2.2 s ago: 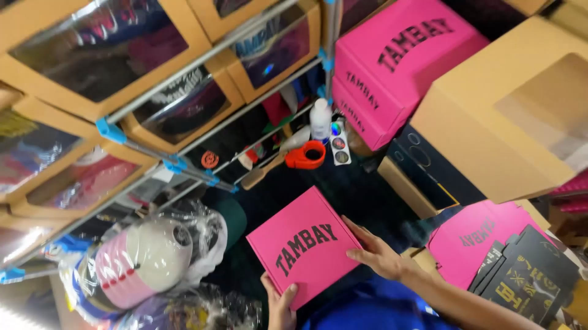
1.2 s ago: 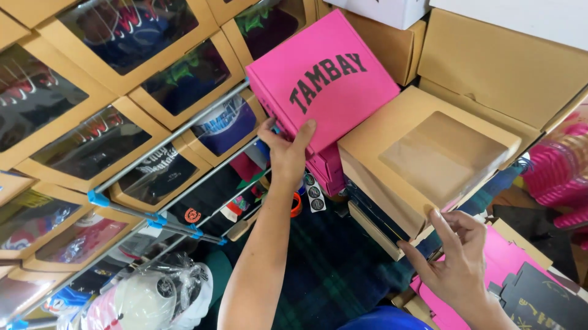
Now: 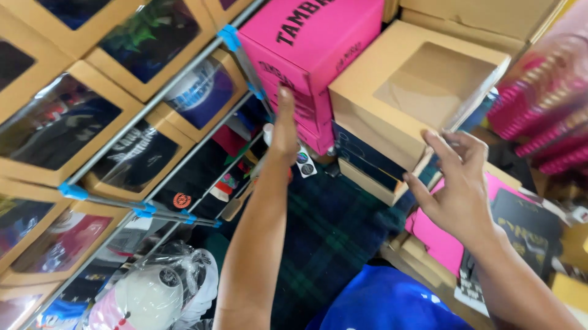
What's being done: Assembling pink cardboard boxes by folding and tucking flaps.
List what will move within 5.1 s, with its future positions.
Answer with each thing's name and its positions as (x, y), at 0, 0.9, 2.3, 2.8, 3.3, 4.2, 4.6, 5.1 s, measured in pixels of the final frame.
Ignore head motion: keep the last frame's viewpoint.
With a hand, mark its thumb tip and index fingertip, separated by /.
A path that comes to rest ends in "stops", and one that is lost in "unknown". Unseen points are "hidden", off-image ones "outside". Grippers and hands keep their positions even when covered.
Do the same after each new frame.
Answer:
closed pink TAMBAY box: (311, 37) (270, 66) (270, 66) (270, 66) hidden hidden hidden hidden
foldable pink TAMBAY cardboard box: (446, 229) (446, 229) (506, 209) (440, 251) (346, 313) (262, 240) (269, 241) (279, 242)
left hand: (281, 93)/(278, 85) (342, 285)/(338, 276) (408, 263)/(404, 246) (383, 250)/(390, 249) (242, 269)/(251, 255) (198, 260)/(193, 241) (286, 284)/(273, 268) (310, 327)/(308, 316)
right hand: (407, 176)/(427, 133) (422, 252)/(425, 237) (550, 239)/(545, 235) unknown

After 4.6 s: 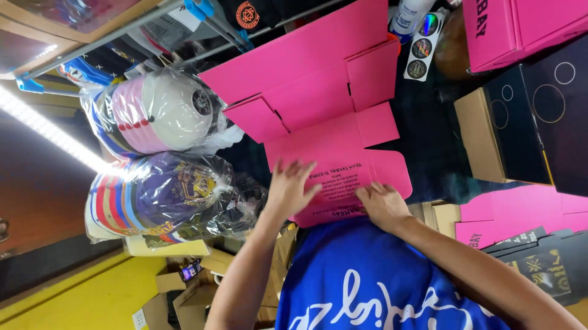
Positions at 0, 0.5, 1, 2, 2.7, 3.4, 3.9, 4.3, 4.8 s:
foldable pink TAMBAY cardboard box: (317, 119) (324, 128) (324, 126) (309, 119) (326, 129) (328, 126) (327, 127) (330, 125) (327, 123)
left hand: (317, 181)/(313, 159) (314, 221)/(317, 210) (291, 88)/(269, 44) (270, 219)/(269, 220) (324, 219)/(325, 221) (296, 187)/(275, 165) (295, 202)/(299, 194) (309, 213)/(290, 199) (330, 213)/(318, 195)
right hand: (361, 207)/(362, 195) (374, 229)/(376, 227) (380, 218)/(389, 207) unknown

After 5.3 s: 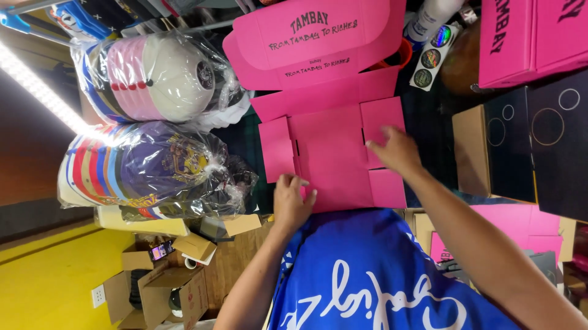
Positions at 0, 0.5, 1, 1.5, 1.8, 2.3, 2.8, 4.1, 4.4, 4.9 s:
foldable pink TAMBAY cardboard box: (323, 110) (327, 109) (328, 104) (325, 109) (336, 146) (331, 126) (321, 120) (322, 128) stops
left hand: (315, 192)/(306, 185) (262, 149)/(264, 142) (273, 111)/(266, 113) (299, 136)/(289, 120) (300, 140)/(282, 120) (377, 119)/(364, 113) (369, 125)/(366, 102) (376, 176)/(371, 133) (385, 173)/(363, 122) (378, 179)/(365, 116)
right hand: (367, 142)/(380, 132) (377, 126)/(393, 99) (395, 104)/(407, 72) (357, 116)/(369, 121) (375, 129)/(382, 128) (370, 153)/(381, 133) (368, 194)/(372, 171) (362, 139)/(371, 134) (373, 143)/(374, 134) (371, 160)/(396, 133)

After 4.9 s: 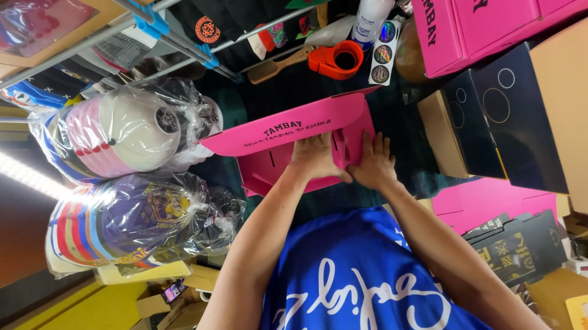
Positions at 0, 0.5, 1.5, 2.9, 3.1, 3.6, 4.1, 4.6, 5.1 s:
foldable pink TAMBAY cardboard box: (296, 142) (296, 140) (289, 127) (319, 140) (304, 134) (331, 144) (325, 143) (319, 146) (323, 132)
left hand: (355, 185)/(330, 126) (346, 148)/(330, 115) (336, 143)/(329, 131) (301, 147)/(303, 136) (274, 164)/(278, 147) (303, 171)/(297, 162) (287, 184)/(292, 161) (281, 217)/(262, 179) (300, 161)/(280, 146)
right hand: (348, 165)/(367, 133) (367, 148)/(373, 124) (324, 147)/(336, 128) (362, 144)/(368, 121) (342, 153)/(335, 129) (314, 192)/(318, 180) (310, 193)/(295, 177) (304, 190)/(291, 168) (313, 195)/(312, 187)

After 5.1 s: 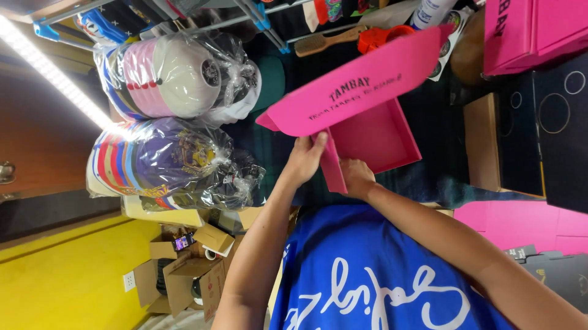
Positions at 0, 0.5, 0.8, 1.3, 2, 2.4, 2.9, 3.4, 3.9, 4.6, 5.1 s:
foldable pink TAMBAY cardboard box: (360, 115) (357, 111) (355, 115) (358, 120) (333, 144) (322, 138) (334, 155) (335, 156) (324, 120) (335, 146) (318, 140)
left hand: (331, 136)/(315, 119) (338, 147)/(318, 133) (330, 151)/(318, 139) (327, 154)/(316, 137) (301, 153)/(271, 128) (254, 124)/(239, 115) (298, 161)/(270, 130) (287, 170)/(269, 135) (290, 137)/(285, 143) (297, 168)/(290, 152) (290, 157)/(287, 155)
right hand: (336, 176)/(336, 168) (364, 120)/(359, 131) (341, 138)/(343, 134) (320, 129)/(326, 140) (364, 170)/(371, 152) (394, 107)/(404, 97) (396, 142)/(396, 147) (386, 144)/(382, 150) (357, 127)/(357, 119) (366, 166)/(371, 153) (361, 154)/(365, 146)

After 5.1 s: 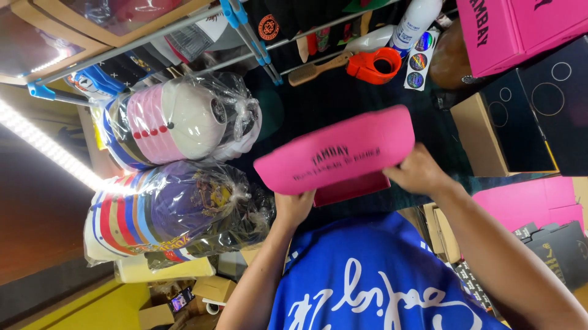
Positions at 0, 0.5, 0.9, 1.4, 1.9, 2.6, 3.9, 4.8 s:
foldable pink TAMBAY cardboard box: (338, 158) (346, 163) (350, 168) (345, 172) (337, 166) (351, 179) (353, 188) (354, 192)
left hand: (314, 179)/(310, 179) (325, 199)/(315, 183) (317, 202)/(303, 168) (312, 237)/(286, 192) (320, 199)/(306, 174) (303, 184)/(277, 156) (303, 198)/(301, 176) (331, 221)/(317, 196)
right hand: (382, 164)/(383, 156) (425, 141)/(421, 131) (398, 155)/(381, 149) (371, 187)/(378, 161) (367, 182)/(374, 150) (395, 145)/(393, 126) (390, 186)/(392, 176) (382, 205)/(384, 155)

